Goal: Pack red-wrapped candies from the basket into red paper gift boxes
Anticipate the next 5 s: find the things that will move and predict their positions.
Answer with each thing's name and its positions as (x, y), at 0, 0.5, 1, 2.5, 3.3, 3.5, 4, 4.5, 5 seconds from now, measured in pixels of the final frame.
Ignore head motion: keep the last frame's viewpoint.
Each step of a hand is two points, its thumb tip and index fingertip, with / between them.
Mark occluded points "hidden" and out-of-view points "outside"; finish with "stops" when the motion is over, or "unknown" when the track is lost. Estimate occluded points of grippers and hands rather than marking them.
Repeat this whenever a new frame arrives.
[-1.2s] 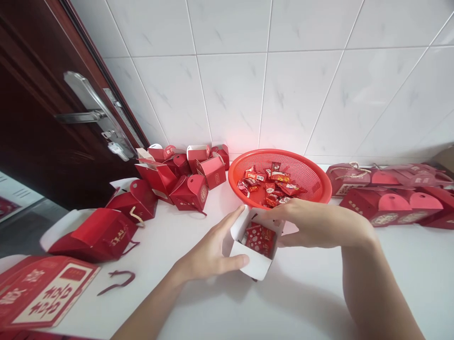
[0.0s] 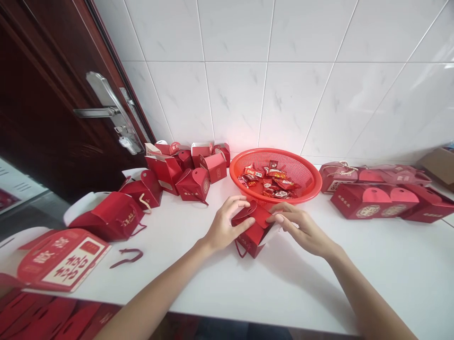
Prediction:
left hand: (253, 217)/(250, 207) (247, 215)/(253, 212) (248, 215)/(252, 214) (254, 227)/(255, 233) stops
right hand: (275, 217)/(270, 232) (266, 218)/(261, 210) (262, 219)/(260, 215) (260, 226)/(259, 228) (260, 227)/(261, 232) (260, 227)/(262, 232) (261, 226)/(261, 230) stops

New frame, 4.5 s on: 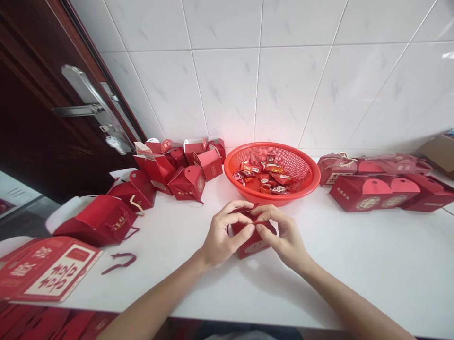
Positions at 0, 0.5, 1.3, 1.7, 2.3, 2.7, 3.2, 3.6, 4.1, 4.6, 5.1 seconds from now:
small red gift box with round gold emblem: (253, 234) (252, 234) (252, 234) (252, 235) (261, 242) (261, 240) (262, 246) (274, 248) (282, 248) (268, 244) (265, 242)
left hand: (253, 225)/(254, 231) (252, 224)/(254, 232) (246, 220)/(247, 212) (245, 223)/(250, 213) (257, 225)/(258, 215) (235, 222)/(237, 217) (229, 212)/(236, 198) (264, 229)/(271, 210) (273, 218)/(269, 196) (242, 230)/(239, 216) (234, 234)/(230, 220)
right hand: (257, 225)/(258, 229) (260, 224)/(259, 229) (264, 217)/(264, 213) (269, 221)/(258, 217) (267, 226)/(267, 220) (265, 235)/(268, 233) (270, 237)/(271, 231) (266, 220)/(280, 225) (269, 217)/(285, 221) (259, 234)/(277, 230) (257, 238)/(274, 222)

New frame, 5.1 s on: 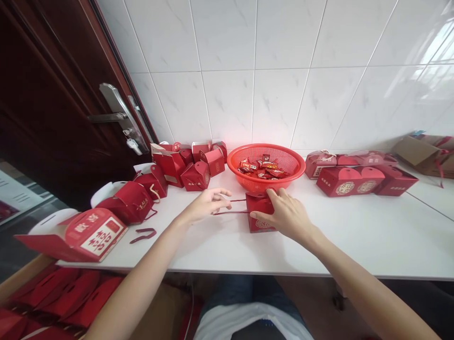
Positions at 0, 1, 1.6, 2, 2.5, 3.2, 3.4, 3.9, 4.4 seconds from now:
small red gift box with round gold emblem: (260, 212) (265, 212) (273, 204) (304, 195) (315, 182) (313, 180) (312, 180) (313, 180) (315, 183)
left hand: (236, 204)/(233, 197) (262, 180)/(263, 172) (279, 189)/(281, 168) (270, 196)/(270, 192) (268, 202)/(268, 201) (262, 206)/(261, 207) (261, 207)/(259, 209) stops
right hand: (254, 211)/(267, 200) (270, 175)/(272, 177) (274, 181)/(272, 175) (307, 164)/(308, 161) (318, 161)/(319, 158) (310, 178)/(302, 174) (310, 176)/(303, 174) (310, 178)/(307, 175) (312, 182)/(306, 184)

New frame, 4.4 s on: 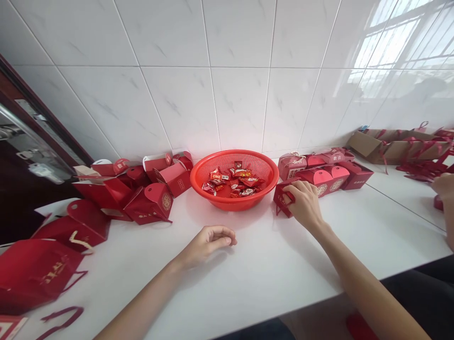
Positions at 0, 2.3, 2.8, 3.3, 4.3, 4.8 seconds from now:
small red gift box with round gold emblem: (292, 196) (314, 186) stops
red gift box with double-happiness label: (10, 329) (10, 329) hidden hidden (242, 238) (243, 240)

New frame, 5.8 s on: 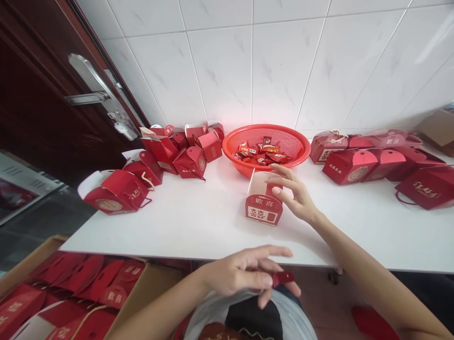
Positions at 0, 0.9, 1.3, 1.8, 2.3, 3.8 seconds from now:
dark red ribbon handle: (282, 278) (271, 193) (261, 185) (249, 170) (226, 197) hidden
left hand: (277, 283)/(294, 259) (255, 203)/(256, 194) (240, 180)/(247, 184) (227, 177)/(232, 174) (215, 193)/(223, 194) (237, 182)/(253, 176)
right hand: (273, 188)/(265, 184) (283, 184)/(278, 186) (281, 169)/(277, 172) (281, 161)/(280, 164) (273, 174)/(273, 172) (273, 186)/(284, 194)

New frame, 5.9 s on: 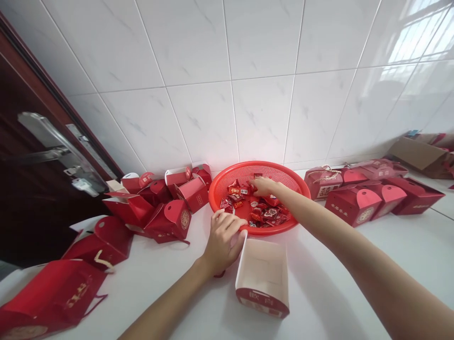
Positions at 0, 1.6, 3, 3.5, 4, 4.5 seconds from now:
handful of red-wrapped candies: hidden hidden (234, 187) (222, 195) (224, 194) (235, 182)
left hand: (241, 228)/(247, 229) (242, 230)/(247, 230) (235, 188)/(237, 196) (225, 182)/(231, 194) (230, 177)/(233, 195) (242, 184)/(244, 198)
right hand: (244, 184)/(243, 177) (253, 196)/(247, 190) (237, 170)/(235, 183) (242, 206)/(242, 203) (238, 182)/(241, 183) (236, 181)/(240, 183)

